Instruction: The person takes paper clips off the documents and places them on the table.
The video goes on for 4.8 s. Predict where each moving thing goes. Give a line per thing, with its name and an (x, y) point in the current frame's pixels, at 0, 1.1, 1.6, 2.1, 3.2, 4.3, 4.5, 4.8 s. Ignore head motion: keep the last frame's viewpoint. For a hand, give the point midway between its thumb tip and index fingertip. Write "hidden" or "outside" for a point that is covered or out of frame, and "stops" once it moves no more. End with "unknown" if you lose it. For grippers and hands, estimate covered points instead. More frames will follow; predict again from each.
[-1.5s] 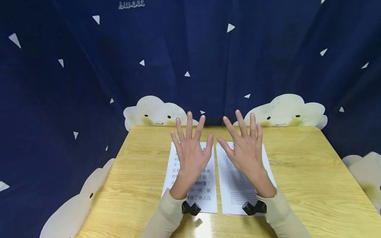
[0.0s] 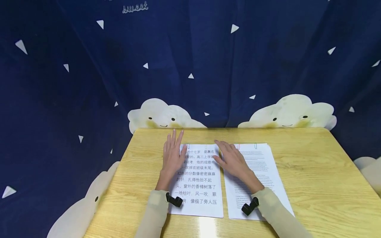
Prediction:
paper stack with large Chinese text: (198, 179) (197, 180) (195, 179) (194, 177) (211, 183) (217, 184) stops
yellow paper clip: (207, 146) (208, 147) (203, 145) (203, 141) (223, 140) (231, 142) stops
blue paper clip: (188, 147) (188, 147) (184, 146) (184, 142) (200, 141) (206, 142) stops
left hand: (186, 139) (179, 148) (177, 147) (176, 143) (190, 142) (195, 142) stops
right hand: (215, 148) (217, 155) (218, 152) (220, 143) (227, 138) (232, 140) stops

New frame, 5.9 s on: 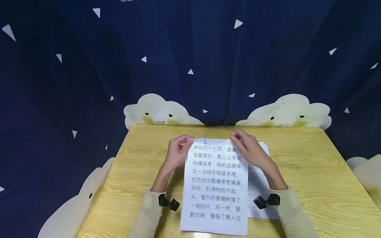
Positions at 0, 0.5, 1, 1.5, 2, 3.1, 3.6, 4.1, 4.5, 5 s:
yellow paper clip: (230, 141) (231, 141) (233, 141) (233, 141) (234, 140) (244, 140) (253, 140) (264, 139) (268, 141) (271, 142)
right hand: (232, 139) (232, 138) (234, 137) (234, 137) (234, 137) (246, 136) (255, 136) (266, 136) (270, 136) (273, 137)

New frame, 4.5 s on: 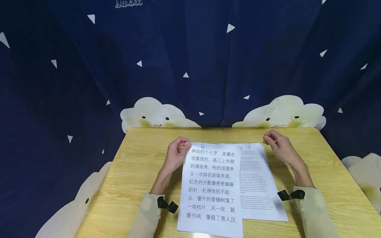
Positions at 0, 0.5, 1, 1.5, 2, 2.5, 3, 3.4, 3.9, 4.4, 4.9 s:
yellow paper clip: (263, 142) (267, 143) (269, 143) stops
right hand: (265, 138) (269, 138) (272, 139) (272, 140) (271, 141) (271, 141) (272, 140) (272, 140) (272, 141) stops

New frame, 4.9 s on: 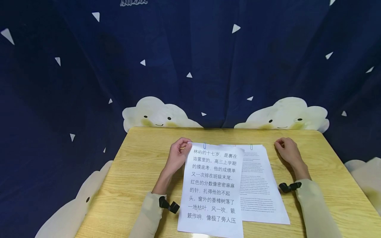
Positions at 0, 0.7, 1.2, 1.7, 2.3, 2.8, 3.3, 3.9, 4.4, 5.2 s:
paper stack with large Chinese text: (213, 188) (213, 188) (213, 188) (214, 188) (216, 189) (217, 190) (218, 191) (219, 191) (221, 191) (223, 193)
blue paper clip: (205, 146) (205, 146) (206, 146) (207, 147) (208, 147) (209, 149) (211, 150) (213, 150) stops
left hand: (194, 144) (194, 144) (195, 144) (196, 145) (197, 146) (199, 147) (200, 147) (202, 148) (203, 148) (205, 149)
right hand: (277, 143) (278, 148) (275, 140) (267, 137) (255, 140) (248, 143) (240, 148) (227, 152) (221, 150) (219, 149)

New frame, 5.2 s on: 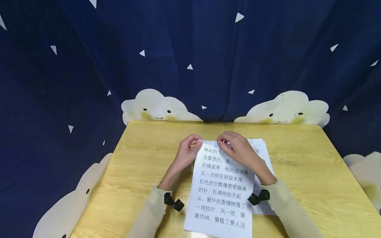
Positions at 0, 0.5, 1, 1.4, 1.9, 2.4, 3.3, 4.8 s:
paper stack with large Chinese text: (222, 186) (222, 185) (223, 185) (222, 185) (222, 185) (221, 185) (218, 182) (206, 175)
blue paper clip: (215, 144) (215, 144) (216, 144) (216, 143) (215, 143) (218, 140) (230, 136) (252, 133)
left hand: (205, 142) (204, 141) (204, 142) (204, 141) (203, 141) (203, 141) (198, 138) (185, 136)
right hand: (219, 142) (218, 142) (219, 141) (219, 141) (218, 142) (221, 140) (234, 136) (254, 132)

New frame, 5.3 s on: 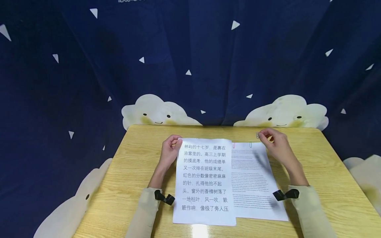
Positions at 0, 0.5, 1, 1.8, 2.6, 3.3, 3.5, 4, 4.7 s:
blue paper clip: (257, 136) (266, 136) (270, 136) (275, 140) (276, 144) stops
right hand: (260, 135) (268, 135) (273, 135) (278, 138) (279, 143) (278, 143) (279, 143) stops

